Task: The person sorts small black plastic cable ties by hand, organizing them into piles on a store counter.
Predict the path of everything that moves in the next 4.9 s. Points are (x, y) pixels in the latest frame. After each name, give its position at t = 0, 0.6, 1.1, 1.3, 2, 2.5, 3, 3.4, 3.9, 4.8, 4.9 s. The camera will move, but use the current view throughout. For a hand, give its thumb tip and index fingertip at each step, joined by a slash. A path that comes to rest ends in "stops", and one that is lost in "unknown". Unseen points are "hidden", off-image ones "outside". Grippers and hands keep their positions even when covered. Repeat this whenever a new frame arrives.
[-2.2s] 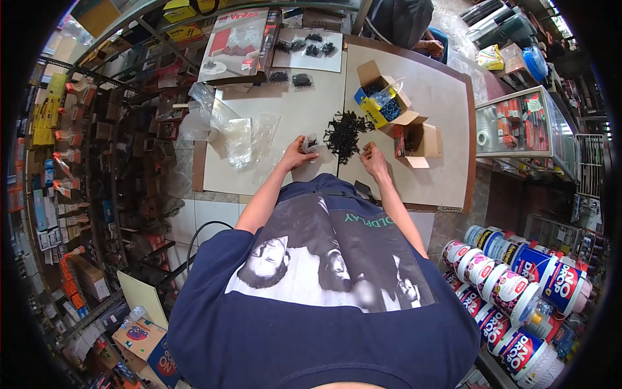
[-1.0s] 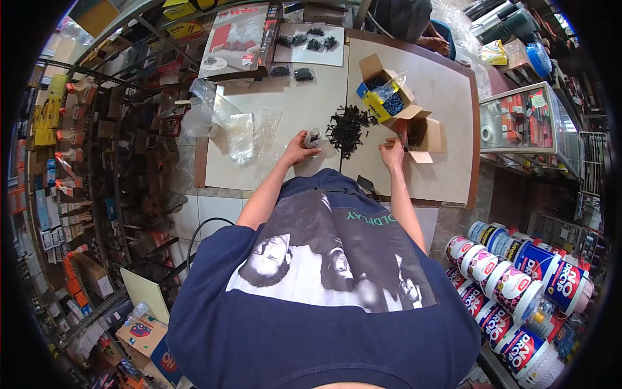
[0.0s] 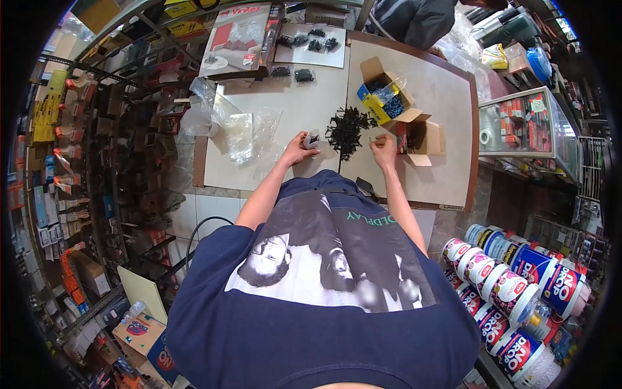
right hand: (373, 144)/(379, 139) (357, 138)/(361, 134) (359, 146)/(362, 139) (364, 148)/(366, 141) (335, 135)/(343, 123) (364, 147)/(367, 139) (369, 152)/(372, 144) (356, 136)/(362, 129) (363, 141)/(368, 137) (374, 154)/(376, 145) (374, 154)/(377, 145)

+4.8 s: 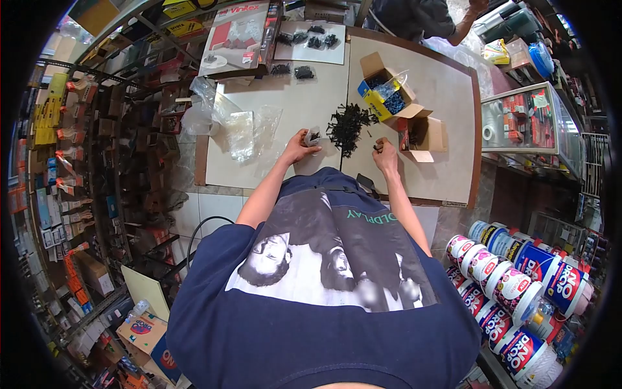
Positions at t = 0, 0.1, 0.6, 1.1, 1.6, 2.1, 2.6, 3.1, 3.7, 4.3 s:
small black plastic piece: hidden hidden hidden hidden (365, 147) (365, 147) (365, 147) (370, 146) (373, 145) (348, 129)
right hand: (376, 150)/(378, 142) (376, 150)/(379, 142) (375, 152)/(376, 144) (375, 150)/(378, 141) (375, 150)/(377, 145) (345, 128)/(348, 125) (366, 134)/(371, 133) (369, 150)/(373, 144) (373, 146)/(376, 140) (346, 131)/(351, 123)

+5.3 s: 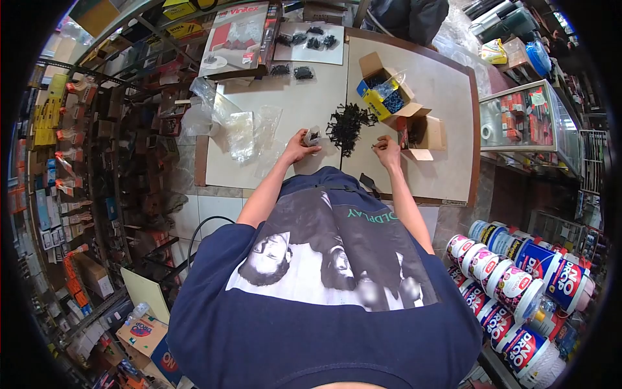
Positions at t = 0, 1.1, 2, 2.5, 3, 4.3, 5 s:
right hand: (375, 149)/(379, 139) (373, 149)/(376, 140) (335, 131)/(338, 122) (358, 145)/(362, 139) (358, 150)/(360, 140) (376, 142)/(380, 136) (378, 147)/(381, 141)

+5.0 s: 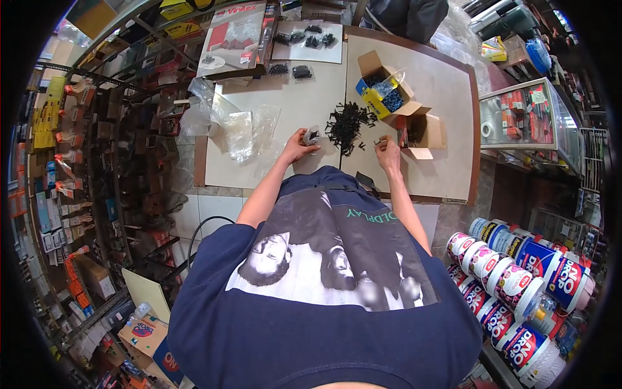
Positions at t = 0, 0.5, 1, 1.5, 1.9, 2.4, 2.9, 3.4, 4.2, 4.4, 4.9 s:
right hand: (377, 146)/(380, 140) (338, 134)/(342, 126) (378, 146)/(383, 140) (385, 152)/(386, 145) (339, 128)/(343, 118) (368, 135)/(372, 129) (365, 152)/(367, 144) (362, 136)/(366, 128) (362, 145)/(367, 138) (359, 147)/(365, 138) (368, 140)/(373, 131)

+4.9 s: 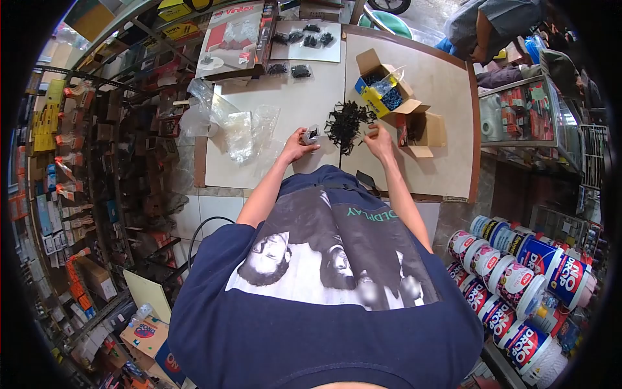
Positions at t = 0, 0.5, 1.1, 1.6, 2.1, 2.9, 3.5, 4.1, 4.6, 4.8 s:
right hand: (367, 138)/(372, 129) (350, 129)/(355, 124) (360, 143)/(365, 136) (365, 136)/(370, 129) (355, 133)/(361, 128) (359, 146)/(366, 138) (371, 145)/(375, 137) (347, 133)/(353, 128) (349, 148)/(354, 140) (357, 148)/(358, 139)

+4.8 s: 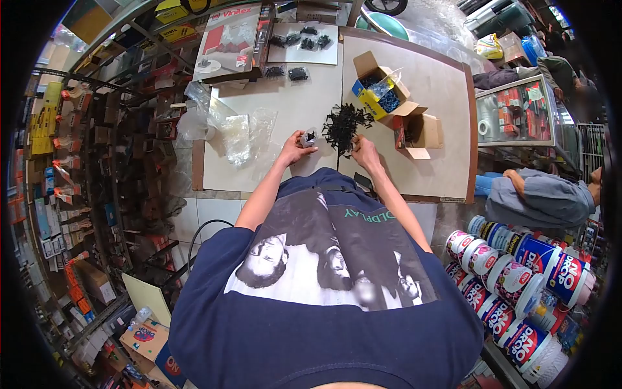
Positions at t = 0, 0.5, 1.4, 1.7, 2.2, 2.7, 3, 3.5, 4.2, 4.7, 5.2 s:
small black plastic piece: hidden hidden hidden hidden hidden (371, 160) (371, 158) (349, 130) hidden hidden hidden
small black plastic piece: (347, 157) (347, 157) (347, 157) (347, 157) (347, 157) (347, 157) (347, 157) (347, 157) (347, 157) (353, 157) (348, 133)
right hand: (355, 151)/(356, 142) (343, 133)/(348, 123) (358, 150)/(360, 141) (366, 151)/(369, 143) (325, 135)/(329, 125) (370, 148)/(376, 141) (371, 160)/(375, 151) (349, 132)/(353, 125) (356, 148)/(361, 142) (356, 158)/(356, 150) (346, 136)/(351, 127)

